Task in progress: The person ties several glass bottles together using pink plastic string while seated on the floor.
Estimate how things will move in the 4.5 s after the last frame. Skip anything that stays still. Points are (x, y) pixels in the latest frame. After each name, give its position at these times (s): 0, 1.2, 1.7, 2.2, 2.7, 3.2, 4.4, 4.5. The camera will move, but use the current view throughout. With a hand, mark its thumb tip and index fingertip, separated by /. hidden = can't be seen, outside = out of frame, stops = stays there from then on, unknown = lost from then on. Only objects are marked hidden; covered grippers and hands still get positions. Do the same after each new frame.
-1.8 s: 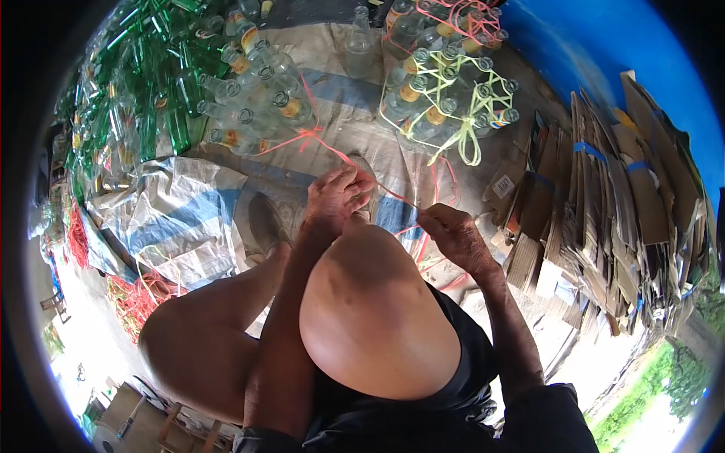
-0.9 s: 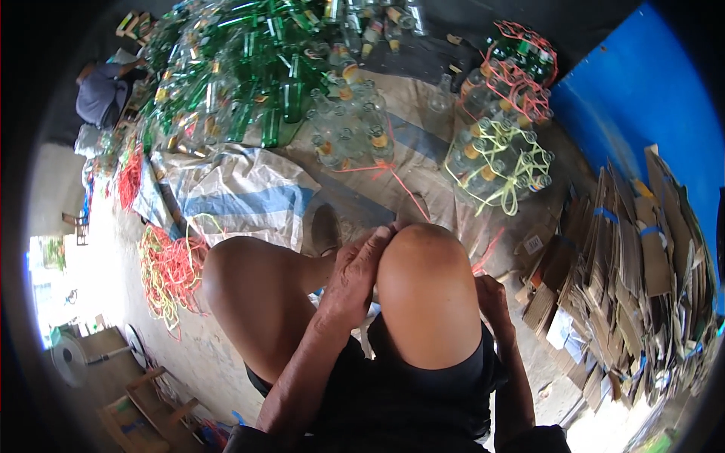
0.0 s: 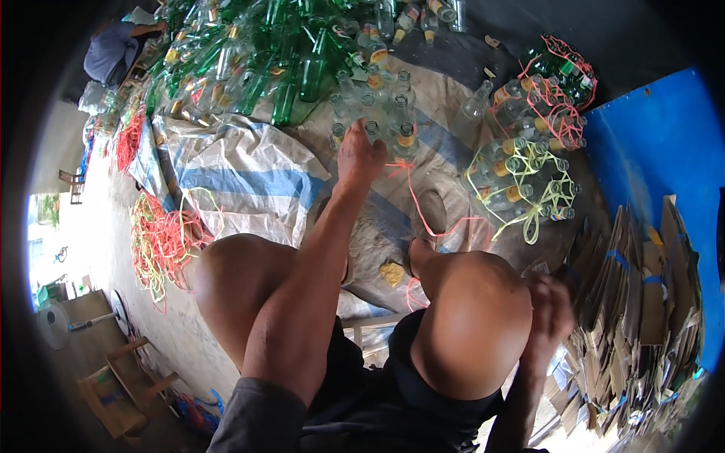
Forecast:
left hand: (379, 139)/(363, 119) (380, 145)/(370, 133) (380, 158)/(371, 144) (389, 161)/(377, 148) (392, 161)/(379, 151) (392, 162)/(380, 152) (391, 168)/(379, 150) (390, 168)/(377, 150)
right hand: (540, 291)/(533, 281) (514, 325)/(537, 289) (472, 168)/(473, 143) (378, 77)/(378, 59) (376, 82)/(383, 72) (377, 80)/(381, 68) (378, 108)/(379, 93) (376, 107)/(378, 92)

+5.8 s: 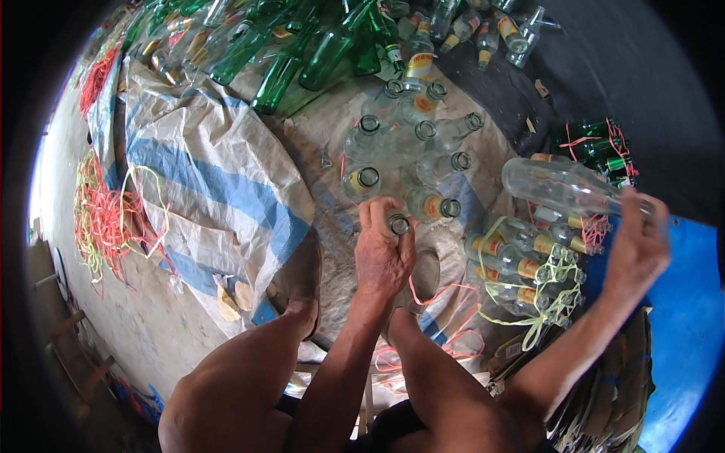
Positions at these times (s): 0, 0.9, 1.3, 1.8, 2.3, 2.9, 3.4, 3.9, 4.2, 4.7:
pink plastic string: (424, 302) (424, 302) (424, 302) (424, 302) (424, 302) (424, 302) (424, 302) (424, 302) (417, 268) (435, 237)
clear unlabelled glass bottle: (566, 187) (448, 178) (435, 170) (416, 173) (409, 174) stops
right hand: (627, 192)/(627, 199) (501, 162)/(518, 163) (464, 156)/(483, 160) (416, 168)/(441, 154) (413, 170)/(439, 160) (406, 176)/(426, 167) (407, 179)/(425, 168) (448, 253)/(453, 251) (401, 268)/(408, 261) (437, 253)/(440, 260)

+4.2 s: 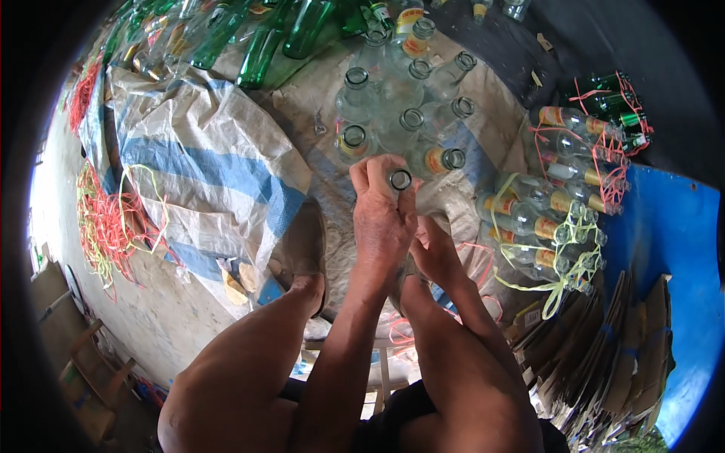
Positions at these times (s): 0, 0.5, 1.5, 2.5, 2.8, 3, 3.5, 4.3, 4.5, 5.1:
pink plastic string: (421, 232) (438, 197) (440, 190) (442, 156) (451, 143) (463, 164) (456, 171) (453, 176) (450, 179) (448, 189)
left hand: (411, 186)/(397, 163) (404, 187)/(387, 157) (454, 199)/(421, 151) (443, 180)/(434, 143) (442, 180)/(435, 142) (442, 180)/(436, 144) (448, 177)/(436, 144) (434, 195)/(423, 153) (435, 214)/(440, 183) (447, 219)/(449, 203)
right hand: (405, 233)/(412, 225) (441, 214)/(445, 221) (455, 198)/(469, 204) (449, 146)/(466, 148) (452, 137)/(471, 143) (459, 139)/(473, 148) (465, 172)/(467, 175) (455, 194)/(455, 178) (455, 200)/(455, 184) (458, 228)/(460, 214)

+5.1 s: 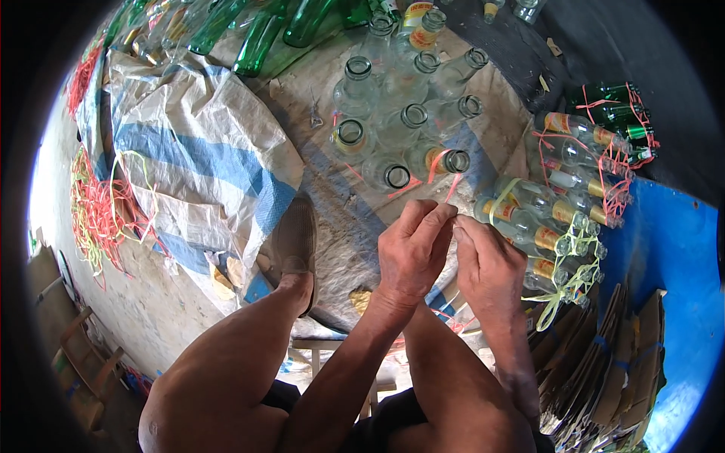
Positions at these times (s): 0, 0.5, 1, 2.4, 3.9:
pink plastic string: (452, 193) (446, 228) (444, 240) (359, 63) (365, 43)
left hand: (447, 223)/(451, 207) (429, 207)/(433, 202) (388, 197)/(418, 208) (336, 152)/(374, 190) (335, 150)/(369, 181)
right hand: (459, 234)/(462, 220) (494, 273)/(501, 264) (561, 298)/(559, 297) (393, 17)/(419, 18) (494, 88)/(490, 98)

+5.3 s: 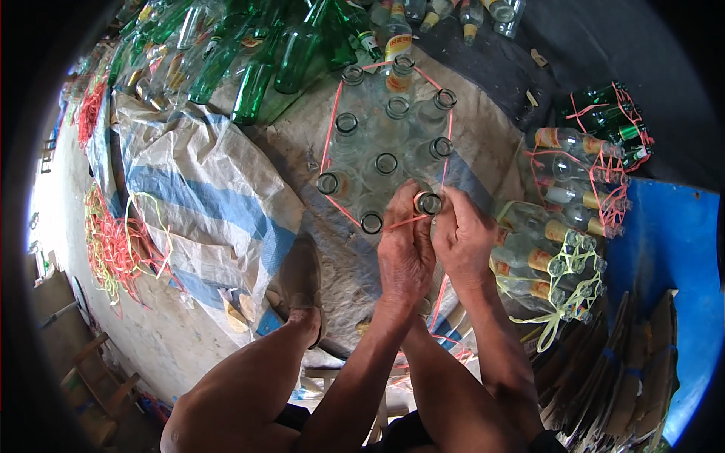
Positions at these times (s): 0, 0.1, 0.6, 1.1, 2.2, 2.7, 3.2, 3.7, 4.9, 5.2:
pink plastic string: (399, 223) (402, 222) (407, 222) (407, 219) (407, 215) (397, 218) (410, 215) (412, 216) (414, 214) (414, 208)
left hand: (428, 215)/(416, 188) (427, 214)/(416, 187) (426, 214)/(417, 188) (429, 213)/(417, 185) (425, 216)/(418, 181) (430, 230)/(430, 222) (429, 210)/(420, 185) (430, 209)/(418, 182) (421, 230)/(415, 211) (434, 228)/(440, 234)
right hand: (445, 205)/(443, 190) (445, 207)/(444, 193) (451, 216)/(446, 200) (440, 229)/(440, 212) (437, 232)/(434, 226) (429, 215)/(424, 214) (418, 187)/(428, 178) (427, 176)/(442, 168) (435, 253)/(436, 246) (430, 285)/(431, 283)

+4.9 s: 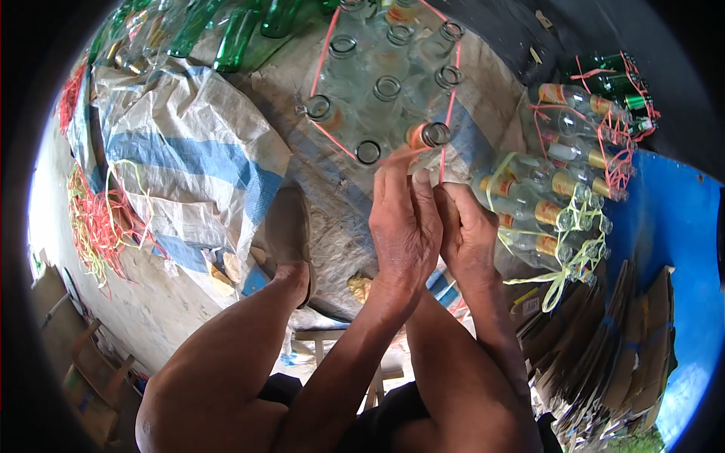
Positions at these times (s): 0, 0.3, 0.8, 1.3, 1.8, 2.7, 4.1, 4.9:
pink plastic string: (417, 154) (416, 150) (412, 148) (407, 160) (402, 162) (404, 143) (415, 130) (409, 144)
left hand: (424, 171)/(418, 151) (440, 169)/(445, 177) (428, 164)/(429, 168) (414, 174)/(413, 171) (401, 170)/(396, 171) (401, 167)/(415, 174) (410, 162)/(431, 170) (412, 159)/(428, 176)
right hand: (439, 198)/(440, 191) (431, 236)/(431, 233) (442, 302)/(448, 294) (486, 197)/(472, 175) (418, 154)/(418, 151) (410, 119)/(410, 111) (431, 99)/(410, 69) (408, 104)/(381, 75)

